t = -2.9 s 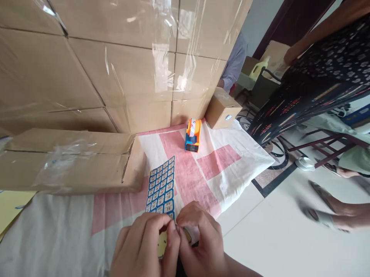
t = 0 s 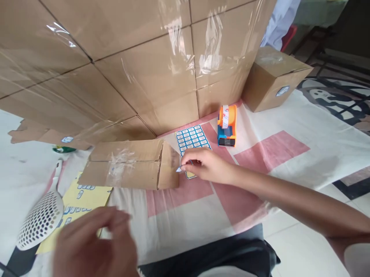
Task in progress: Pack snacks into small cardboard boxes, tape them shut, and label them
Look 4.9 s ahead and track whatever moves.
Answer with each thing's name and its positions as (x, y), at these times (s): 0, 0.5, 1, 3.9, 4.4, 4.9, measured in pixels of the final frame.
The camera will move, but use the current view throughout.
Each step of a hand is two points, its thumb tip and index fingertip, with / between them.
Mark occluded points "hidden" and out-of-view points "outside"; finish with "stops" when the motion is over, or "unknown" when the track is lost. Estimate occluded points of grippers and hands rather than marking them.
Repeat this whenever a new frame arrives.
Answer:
small cardboard box: (130, 164) (122, 168) (340, 143) hidden hidden hidden
small cardboard box: (49, 137) (49, 137) (49, 137) hidden (155, 188) (152, 189)
green and clear snack bag: (64, 149) (64, 149) (64, 149) (64, 149) (61, 162) (55, 191)
small label sticker: (179, 169) (168, 170) hidden hidden hidden hidden
right hand: (181, 171)/(183, 176) (170, 178)/(164, 151) (340, 197)/outside unknown

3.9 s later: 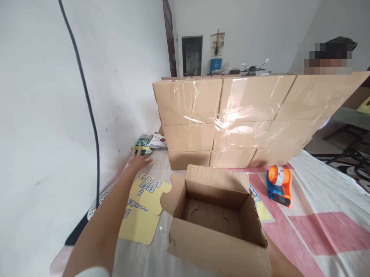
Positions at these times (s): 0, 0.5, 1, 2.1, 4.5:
small cardboard box: hidden (205, 217) (203, 219) (197, 220) (195, 189)
green and clear snack bag: (142, 145) (153, 159) (173, 182) (197, 185) (197, 185)

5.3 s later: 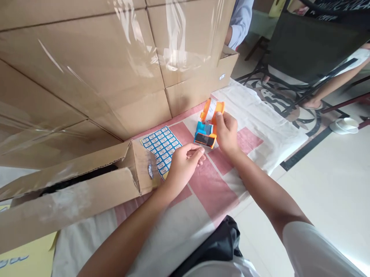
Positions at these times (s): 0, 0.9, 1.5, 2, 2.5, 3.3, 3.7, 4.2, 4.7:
small cardboard box: (75, 192) (75, 192) (75, 192) (75, 192) (75, 192) (84, 201) (77, 208) (72, 211) (72, 211)
strip of clear tape: hidden (199, 147) (198, 146) (169, 183) outside (69, 194) (57, 213) (38, 214) (38, 214)
left hand: (206, 150)/(205, 154) (199, 153)/(199, 158) (197, 150)/(198, 153) (183, 191)/(180, 192) outside (52, 227)/(17, 261) (45, 236)/(28, 251) (102, 276)/outside (186, 189)/(174, 168)
right hand: (218, 108)/(217, 124) (212, 109)/(214, 115) (197, 139)/(207, 146) (164, 175)/(181, 181) unknown

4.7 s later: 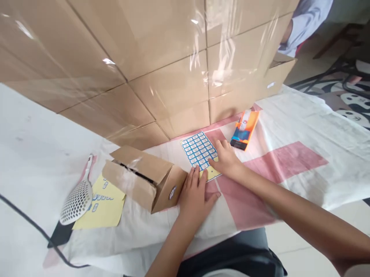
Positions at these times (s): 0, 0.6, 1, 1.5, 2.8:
blue-and-white label sheet: (202, 155) (197, 159) (194, 154) (199, 154) (200, 158)
small label sticker: hidden hidden hidden (200, 170) (174, 191)
left hand: (216, 191)/(207, 169) (208, 183)/(205, 173) (203, 175)/(201, 169) (197, 175)/(201, 169) (150, 226)/(151, 232)
right hand: (210, 158)/(211, 137) (210, 162)/(212, 166) (202, 171)/(201, 162) (208, 168)/(204, 158) (175, 194)/(177, 196)

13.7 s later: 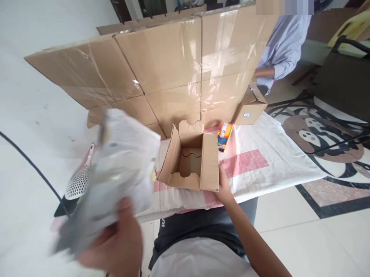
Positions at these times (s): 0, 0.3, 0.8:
small cardboard box: (191, 159) (188, 158) (180, 164)
white snack packet: (116, 177) (194, 154) (186, 163)
left hand: (131, 193)/(110, 193) (192, 167)/(190, 158) (169, 187)/(168, 182)
right hand: (207, 177)/(211, 163) (211, 174)/(213, 164) (217, 139)/(208, 134)

